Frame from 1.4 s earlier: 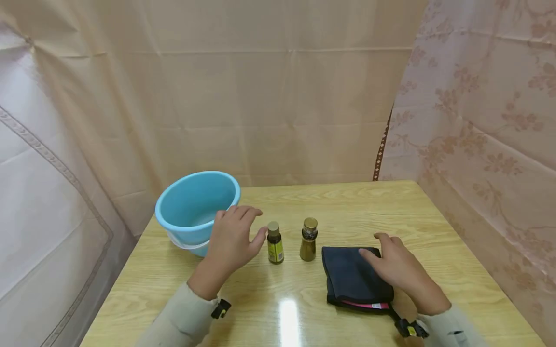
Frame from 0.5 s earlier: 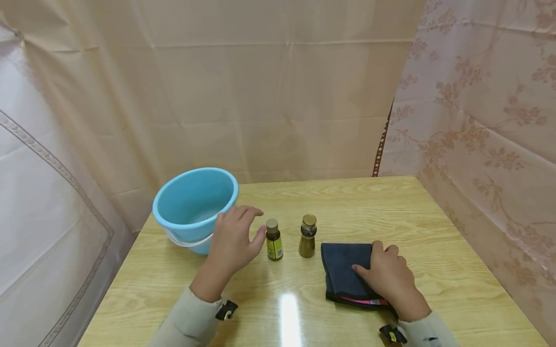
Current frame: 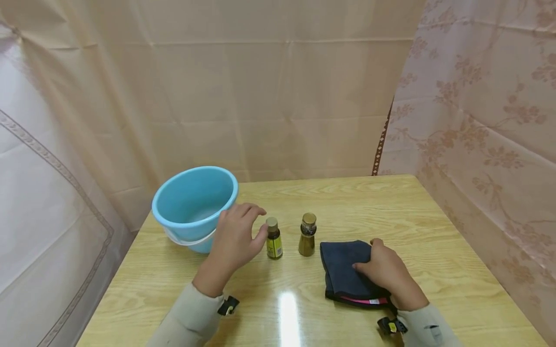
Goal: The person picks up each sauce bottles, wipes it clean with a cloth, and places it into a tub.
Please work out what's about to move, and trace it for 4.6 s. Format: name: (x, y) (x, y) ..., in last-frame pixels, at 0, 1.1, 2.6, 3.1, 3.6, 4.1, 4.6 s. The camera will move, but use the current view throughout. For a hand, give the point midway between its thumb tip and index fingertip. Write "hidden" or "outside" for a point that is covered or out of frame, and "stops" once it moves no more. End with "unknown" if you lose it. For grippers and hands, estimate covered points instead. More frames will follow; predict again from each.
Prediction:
dark blue folded cloth: (352, 273) (359, 258) (358, 255) (346, 262) (329, 263) (322, 260) (307, 263)
small sauce bottle with yellow-green label: (274, 240) (274, 241) (276, 250) (281, 259) stops
left hand: (267, 220) (276, 224) (279, 234) (284, 245) stops
right hand: (365, 253) (370, 236) (369, 233) (356, 240) (338, 244) (330, 242) (312, 248)

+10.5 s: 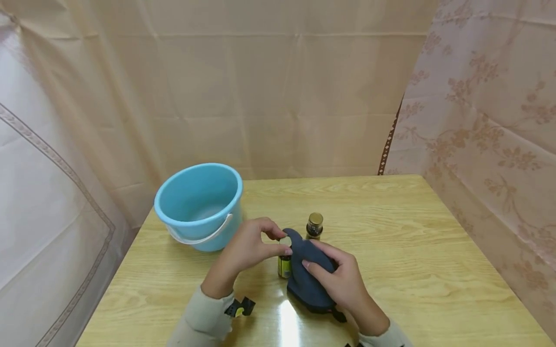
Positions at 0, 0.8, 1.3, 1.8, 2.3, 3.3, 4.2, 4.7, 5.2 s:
dark blue folded cloth: (308, 273) (307, 283) (309, 275) (307, 277) (307, 285) (308, 277) (309, 276) (308, 280) (308, 283)

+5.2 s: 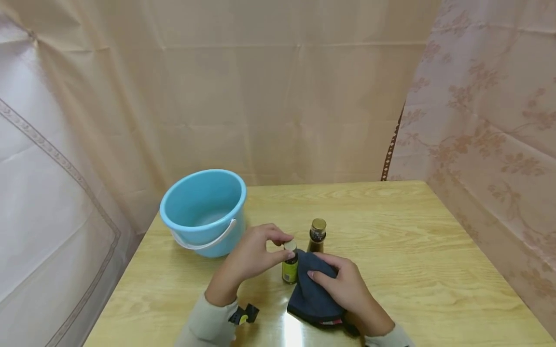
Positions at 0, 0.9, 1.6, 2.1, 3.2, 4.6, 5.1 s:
dark blue folded cloth: (312, 287) (312, 277) (312, 286) (313, 276) (312, 286) (313, 284) (313, 279)

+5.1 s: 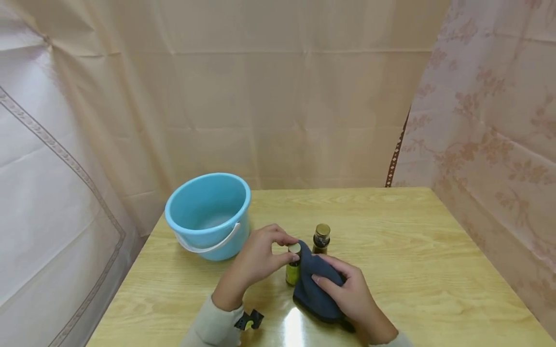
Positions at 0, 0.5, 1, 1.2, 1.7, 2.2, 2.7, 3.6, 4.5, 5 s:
dark blue folded cloth: (316, 284) (315, 294) (314, 293) (314, 294) (313, 294) (310, 292) (311, 282) (310, 294) (309, 285) (311, 293)

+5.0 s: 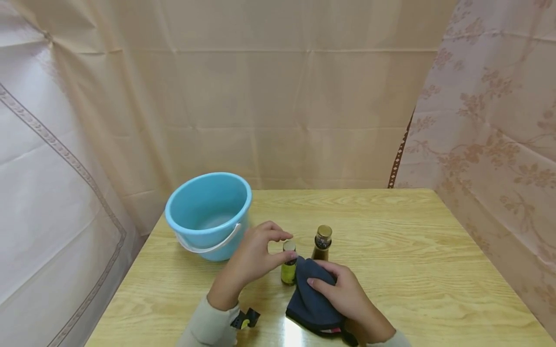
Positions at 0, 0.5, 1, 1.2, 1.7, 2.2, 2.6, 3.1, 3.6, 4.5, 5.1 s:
dark blue folded cloth: (312, 295) (313, 287) (311, 288) (313, 295) (314, 290) (314, 286) (312, 297) (314, 283) (312, 288) (314, 281) (311, 293)
right hand: (308, 270) (310, 265) (309, 265) (308, 270) (310, 265) (309, 263) (308, 271) (309, 258) (308, 264) (309, 256) (307, 269)

